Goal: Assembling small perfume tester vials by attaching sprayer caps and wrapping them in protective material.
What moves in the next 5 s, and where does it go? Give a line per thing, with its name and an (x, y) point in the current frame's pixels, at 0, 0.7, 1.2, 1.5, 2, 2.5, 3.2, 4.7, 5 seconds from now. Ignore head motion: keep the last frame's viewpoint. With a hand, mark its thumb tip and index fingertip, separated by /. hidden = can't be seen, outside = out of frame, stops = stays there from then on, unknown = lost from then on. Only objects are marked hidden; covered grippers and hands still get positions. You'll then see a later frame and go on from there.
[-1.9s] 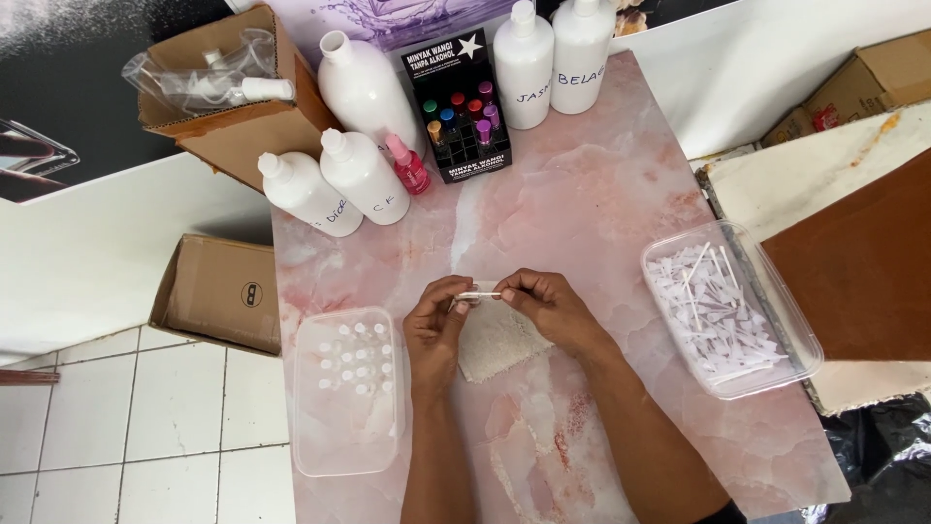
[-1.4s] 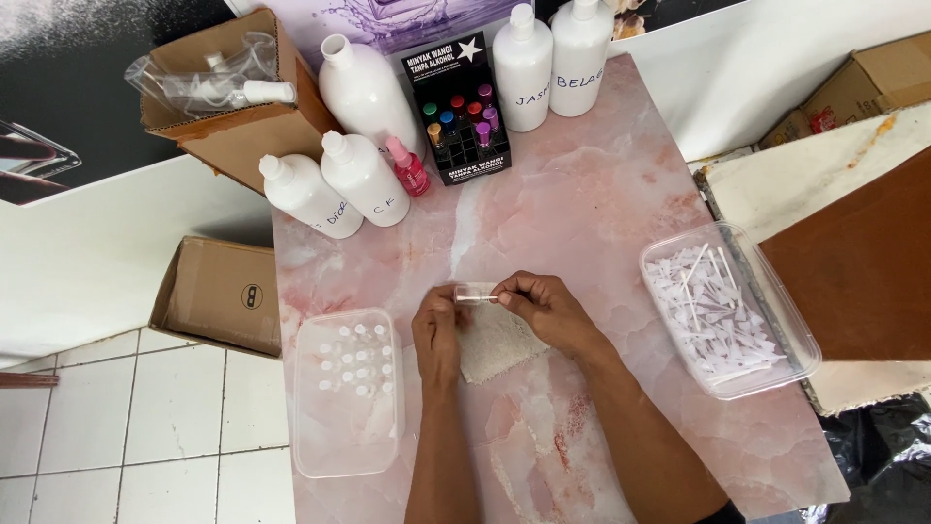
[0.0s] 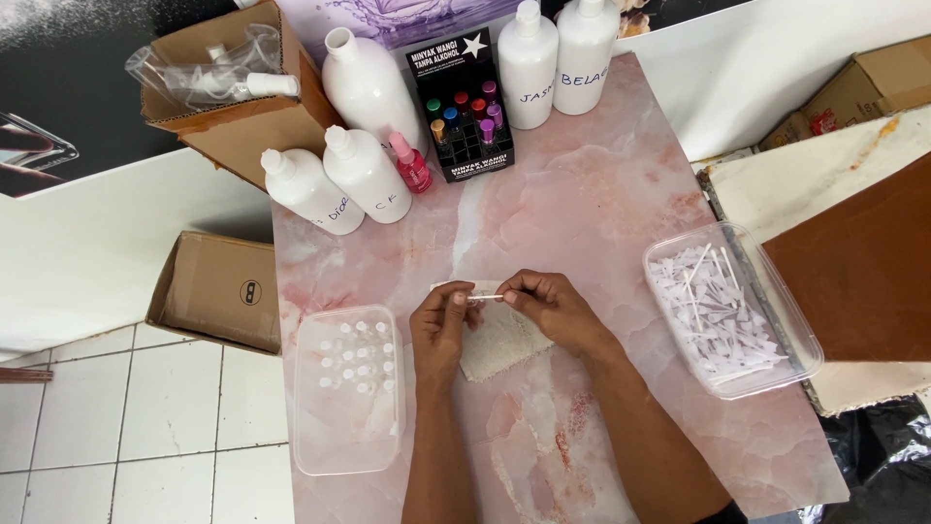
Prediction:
white cotton swab: (486, 297) (485, 297) (485, 296) (481, 294) (494, 295) (545, 304) hidden (542, 303) (542, 303)
small clear vial: (468, 298) (470, 296) (468, 295) (467, 295) (471, 299) (453, 314) hidden hidden hidden
left hand: (459, 292)/(471, 285) (473, 293)/(481, 290) (472, 296)/(478, 283) (479, 298)/(479, 279) (482, 305)/(473, 292) (457, 319)/(455, 300) (493, 335)/(474, 316) (711, 326)/(714, 304) (700, 333)/(694, 305)
right hand: (505, 295)/(497, 300) (503, 299)/(496, 302) (505, 295)/(496, 299) (504, 298)/(497, 302) (512, 297)/(502, 296) (559, 320)/(555, 310) (500, 337)/(497, 331) (707, 320)/(710, 311) (715, 329)/(696, 321)

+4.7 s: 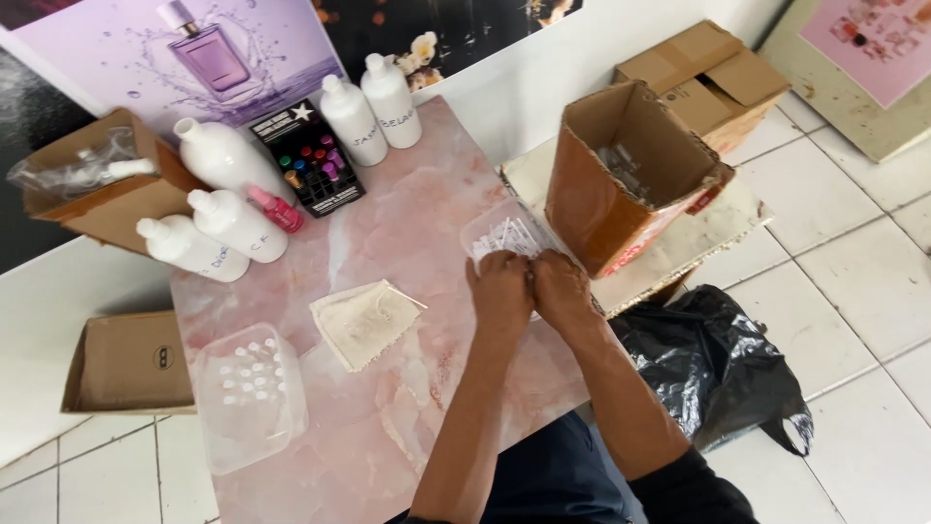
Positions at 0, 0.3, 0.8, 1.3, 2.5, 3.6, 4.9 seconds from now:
small white vial cap: hidden hidden hidden (476, 256) (342, 295) (332, 297) (336, 301)
left hand: (528, 278)/(527, 261) (532, 288)/(523, 269) (514, 274)/(520, 252) (473, 268)/(466, 251) (364, 322)/(350, 312) (358, 306)/(350, 301) (363, 310)/(352, 302)
right hand: (529, 275)/(532, 269) (538, 281)/(527, 279) (529, 269)/(521, 255) (479, 247)/(493, 239) (344, 297)/(337, 285) (337, 301)/(327, 296) (341, 299)/(336, 303)

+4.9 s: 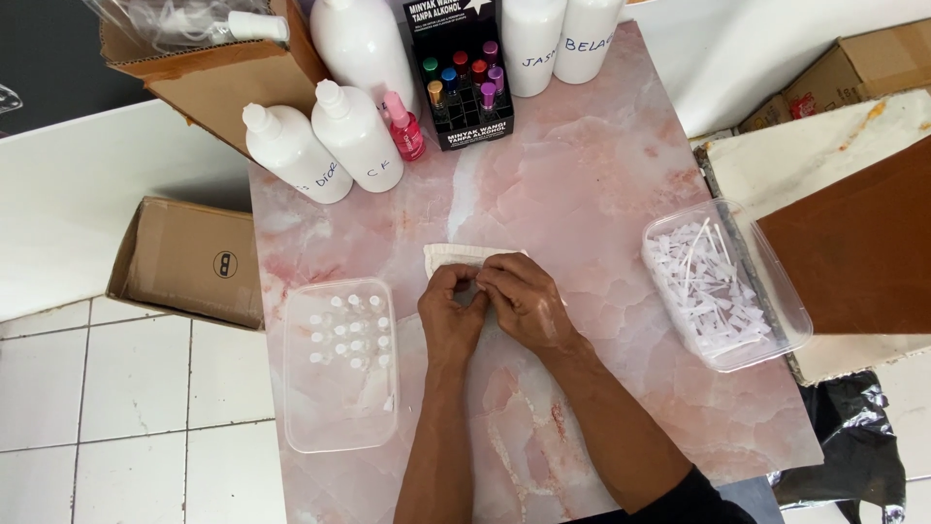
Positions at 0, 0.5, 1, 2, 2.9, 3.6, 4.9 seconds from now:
small clear vial: (473, 288) (472, 288) (471, 290) (324, 389) hidden hidden hidden
small white vial cap: (476, 278) (476, 275) (476, 277) (320, 383) hidden hidden hidden
left hand: (487, 288)/(478, 276) (486, 286)/(479, 272) (485, 284)/(479, 268) (255, 425)/(271, 390) (286, 387)/(312, 383) (613, 437)/(564, 341) outside
right hand: (481, 277)/(476, 282) (483, 277)/(476, 281) (478, 285)/(476, 284) (328, 380)/(321, 383) (336, 376)/(341, 375) (644, 407)/(634, 396) (898, 221)/(894, 232)

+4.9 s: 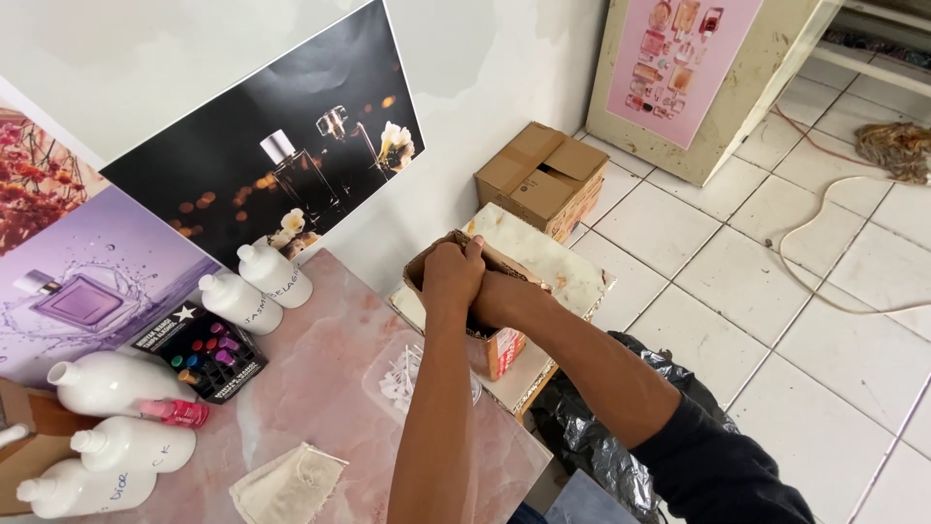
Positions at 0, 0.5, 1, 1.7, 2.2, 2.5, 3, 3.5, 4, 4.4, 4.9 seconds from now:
cream wiping cloth: (288, 488) (288, 488) (288, 488) (288, 488) (288, 488) (288, 488) (263, 501) (277, 473) (279, 467) (267, 489) (281, 481)
small clear vial: hidden hidden hidden (357, 353) (263, 517) outside outside outside outside outside (271, 521)
left hand: (476, 241)/(470, 266) (468, 238)/(466, 238) (472, 260)/(481, 235) (367, 349)/(349, 339) (279, 509)/(257, 507) outside outside outside (266, 522)/(252, 518) (274, 522)/(265, 511) (282, 517)/(265, 511)
right hand: (471, 305)/(481, 308) (454, 305)/(465, 302) (485, 247)/(480, 245) (346, 363)/(351, 345) (273, 508)/(255, 506) outside outside (279, 509)/(280, 508) (291, 470)/(289, 482) outside/(267, 511) (295, 466)/(306, 493)

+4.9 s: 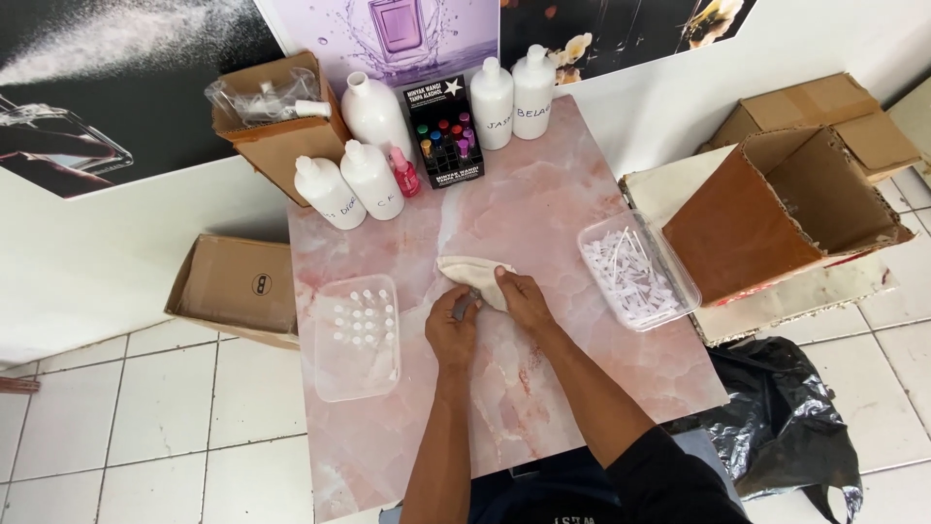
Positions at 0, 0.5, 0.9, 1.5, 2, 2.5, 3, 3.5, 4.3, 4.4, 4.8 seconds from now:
cream wiping cloth: (477, 277) (476, 268) (478, 271) (464, 260) (469, 251) (473, 243) (484, 252) (473, 257) (468, 261) (472, 263) (475, 267)
small clear vial: (468, 300) (467, 293) (462, 279) (456, 265) (466, 248) (458, 243) (462, 245) (459, 249) stops
left hand: (477, 302)/(467, 290) (474, 298)/(465, 284) (470, 279)/(461, 266) (466, 266)/(460, 250) (471, 253)/(464, 244) (455, 247)/(455, 240) (461, 248)/(455, 241) (466, 253)/(454, 242) (470, 252)/(470, 240) (468, 250)/(462, 240) (464, 252)/(459, 246)
right hand: (503, 270)/(498, 297) (477, 280)/(491, 300) (490, 271)/(492, 288) (470, 270)/(466, 258) (481, 235)/(483, 255) (491, 227)/(482, 242) (500, 221)/(489, 231) (471, 248)/(474, 243) stops

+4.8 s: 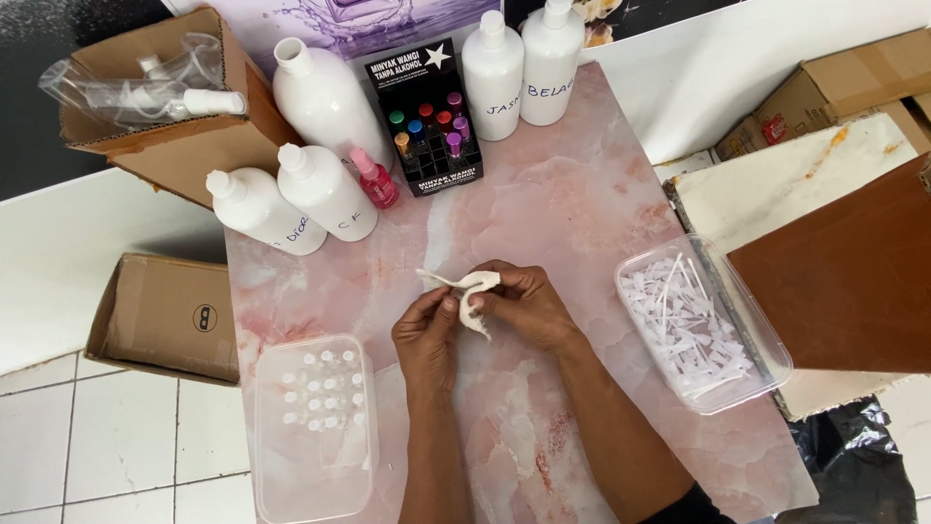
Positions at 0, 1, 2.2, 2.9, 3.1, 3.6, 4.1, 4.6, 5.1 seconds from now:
cream wiping cloth: (470, 295) (466, 288) (467, 306) (474, 294) (473, 287) (492, 280) (486, 311) (480, 300) (448, 287)
left hand: (454, 296)/(447, 286) (450, 292)/(456, 286) (436, 292)/(448, 279) (478, 296)/(456, 290) (461, 294)/(444, 280) (444, 294)/(434, 275) (466, 296)/(449, 284) (474, 296)/(456, 281) (442, 290)/(432, 285)
right hand: (464, 302)/(463, 286) (461, 294)/(460, 285) (459, 283)/(456, 280) (481, 276)/(471, 294) (474, 271)/(465, 277) (502, 258)/(494, 254) (473, 281)/(465, 272) (477, 268)/(466, 279) (450, 302)/(439, 288)

